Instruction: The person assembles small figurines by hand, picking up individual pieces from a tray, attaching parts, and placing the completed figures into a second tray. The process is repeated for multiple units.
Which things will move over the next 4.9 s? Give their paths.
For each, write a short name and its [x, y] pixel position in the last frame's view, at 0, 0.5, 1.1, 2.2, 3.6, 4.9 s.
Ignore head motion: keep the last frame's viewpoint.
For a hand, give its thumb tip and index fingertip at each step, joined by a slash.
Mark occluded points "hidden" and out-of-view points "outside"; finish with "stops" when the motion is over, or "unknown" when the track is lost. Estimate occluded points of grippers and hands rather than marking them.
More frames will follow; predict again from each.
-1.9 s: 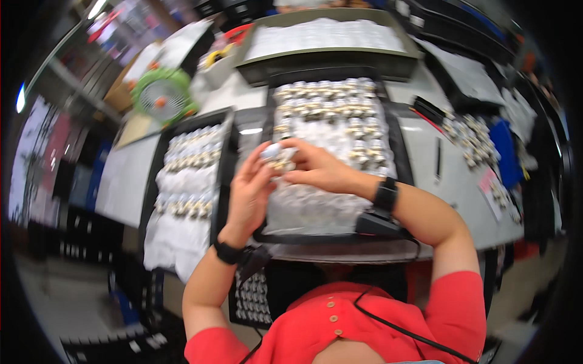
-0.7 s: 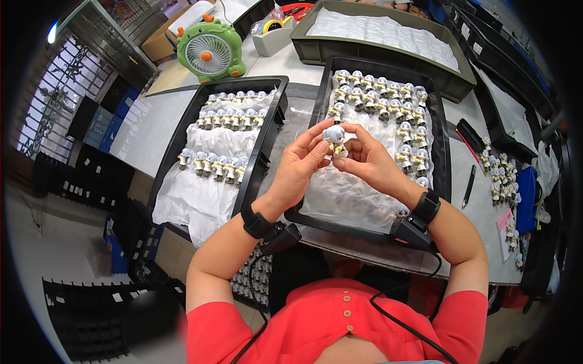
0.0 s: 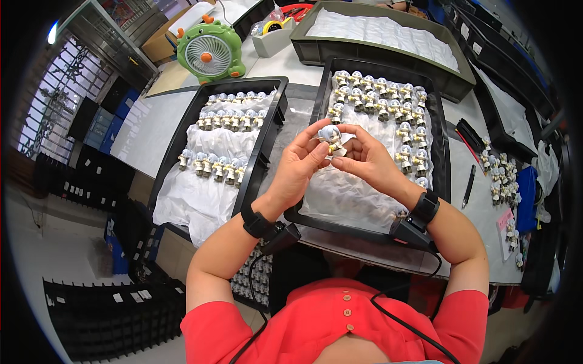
small white and gold figurine with pale blue hair: [332, 141] [331, 139] [321, 153] [332, 151] stops
left hand: [326, 144]/[327, 121] [314, 134]/[323, 118] [306, 141]/[319, 131] [311, 134]/[332, 125] [326, 150]/[333, 119] [340, 162]/[329, 121]
right hand: [335, 161]/[334, 131] [337, 164]/[326, 151] [325, 175]/[328, 128] [331, 179]/[329, 127] [334, 177]/[330, 123] [337, 158]/[331, 130]

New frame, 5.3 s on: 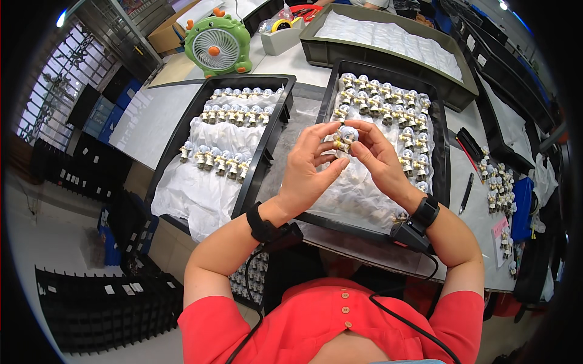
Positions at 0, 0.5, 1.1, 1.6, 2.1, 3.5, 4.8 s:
small white and gold figurine with pale blue hair: [344, 140] [341, 149] [337, 148] [344, 150] [187, 128] [195, 146] [189, 152]
small white and gold figurine with pale blue hair: [406, 161] [406, 161] [406, 161] hidden hidden hidden [382, 148]
left hand: [345, 162]/[338, 123] [338, 152]/[335, 137] [343, 158]/[333, 142] [350, 157]/[339, 141] [193, 133]/[185, 128] [191, 150]/[191, 147] [361, 171]/[355, 144]
right hand: [353, 145]/[345, 123] [349, 147]/[341, 129] [347, 149]/[348, 139] [362, 136]/[358, 139] [354, 137]/[351, 139] [356, 140]/[353, 141] [386, 161]/[379, 136]

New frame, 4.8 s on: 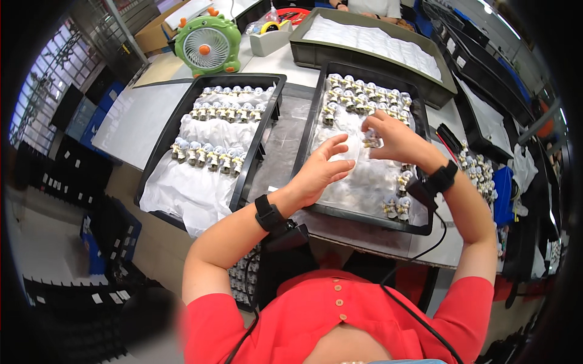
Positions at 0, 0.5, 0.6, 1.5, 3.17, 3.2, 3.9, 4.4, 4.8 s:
small white and gold figurine with pale blue hair: [372, 140] [346, 136] [347, 137] [343, 143] [349, 139] [349, 139] [346, 142] [334, 140] [336, 139]
left hand: [353, 161]/[345, 138] [348, 151]/[339, 120] [347, 152]/[338, 120] [339, 145]/[335, 126] [343, 150]/[341, 133] [343, 151]/[341, 133] [335, 138]/[342, 136] [323, 133]/[330, 133] [319, 132]/[332, 128]
right hand: [374, 153]/[367, 130] [346, 152]/[346, 122] [347, 153]/[346, 122] [342, 170]/[342, 120] [348, 152]/[345, 125] [348, 151]/[345, 127] [353, 138]/[346, 129] [344, 157]/[346, 142] [341, 160]/[343, 146]

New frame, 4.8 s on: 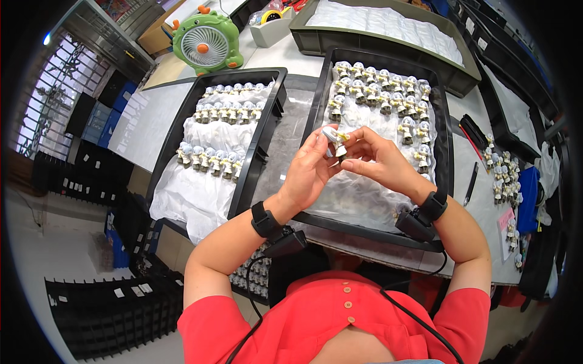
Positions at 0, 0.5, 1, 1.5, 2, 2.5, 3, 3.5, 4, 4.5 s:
small white and gold figurine with pale blue hair: [335, 144] [339, 143] [333, 148] [246, 139] [201, 200] [158, 219] [158, 240] [172, 204] [207, 201] [231, 189]
white tissue paper sheet: [191, 198] [191, 198] [191, 198] [191, 198] [191, 198] [191, 198] [191, 198] [187, 202] [215, 154] [215, 153]
left hand: [319, 133]/[336, 127] [322, 134]/[338, 124] [354, 146]/[356, 139] [280, 126]/[275, 118] [217, 206]/[215, 193] [181, 212]/[178, 203] [183, 234]/[183, 223] [201, 199]/[196, 184] [232, 200]/[231, 182] [247, 187]/[239, 170]
right hand: [346, 164]/[348, 147] [346, 165]/[350, 148] [349, 177]/[353, 160] [359, 156]/[356, 140] [359, 155]/[358, 148] [359, 169]/[357, 162] [239, 253]/[216, 244] [230, 213]/[230, 207] [258, 116]/[264, 114] [265, 113]/[271, 109]

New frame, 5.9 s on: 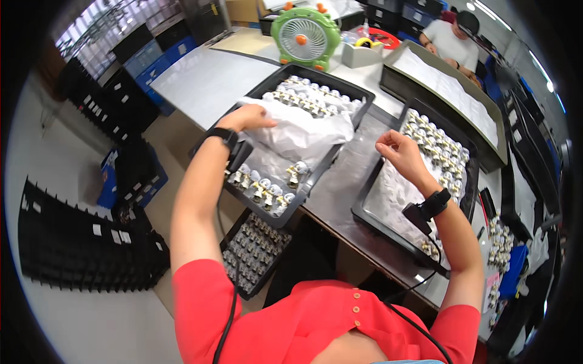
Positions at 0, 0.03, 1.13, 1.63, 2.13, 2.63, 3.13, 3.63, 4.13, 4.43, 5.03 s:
small white and gold figurine with pale blue hair: hidden hidden [434, 147] [434, 147] [404, 167] [398, 170] [396, 167] [395, 166] [396, 166] [399, 166] [392, 168]
white tissue paper sheet: [299, 130] [298, 131] [275, 153] stops
left hand: [277, 125]/[265, 117] [274, 129]/[261, 122] [407, 236]/[411, 226] [413, 207]/[416, 202] [404, 174]/[403, 150] [403, 176]/[400, 150] [397, 167]/[398, 146] [394, 164]/[395, 145] [393, 161]/[396, 146] [399, 176]/[397, 146] [398, 179]/[405, 160]
right hand: [380, 147]/[382, 144] [384, 148]/[385, 146] [429, 158]/[440, 136] [431, 166]/[441, 142] [396, 187]/[420, 138] [393, 191]/[421, 141] [393, 189]/[413, 145] [393, 187]/[414, 147] [393, 188]/[409, 149] [392, 188]/[404, 152] [392, 188]/[406, 159]

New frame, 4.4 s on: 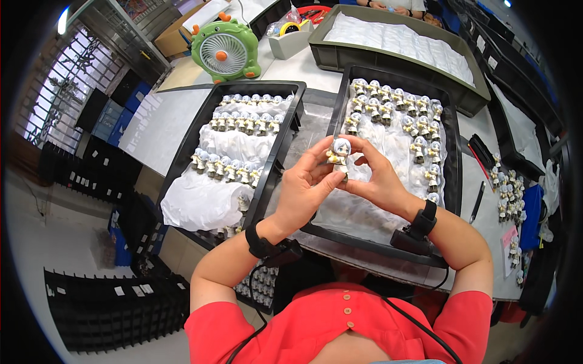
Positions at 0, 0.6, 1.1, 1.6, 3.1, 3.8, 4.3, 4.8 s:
small white and gold figurine with pale blue hair: [340, 158] [330, 165] [332, 164] [333, 166] [240, 184] [232, 188] [235, 200] hidden
left hand: [340, 173]/[330, 137] [338, 177]/[346, 148] [315, 147]/[344, 145] [340, 178]/[345, 144] [240, 199]/[236, 186] [239, 193]/[234, 188] [238, 209]/[231, 197] [350, 247]/[359, 228]
right hand: [339, 186]/[342, 139] [339, 187]/[337, 153] [338, 191]/[341, 154] [346, 177]/[346, 159] [355, 161]/[358, 162] [348, 168]/[352, 168] [348, 165]/[353, 165] [362, 149]/[364, 145]

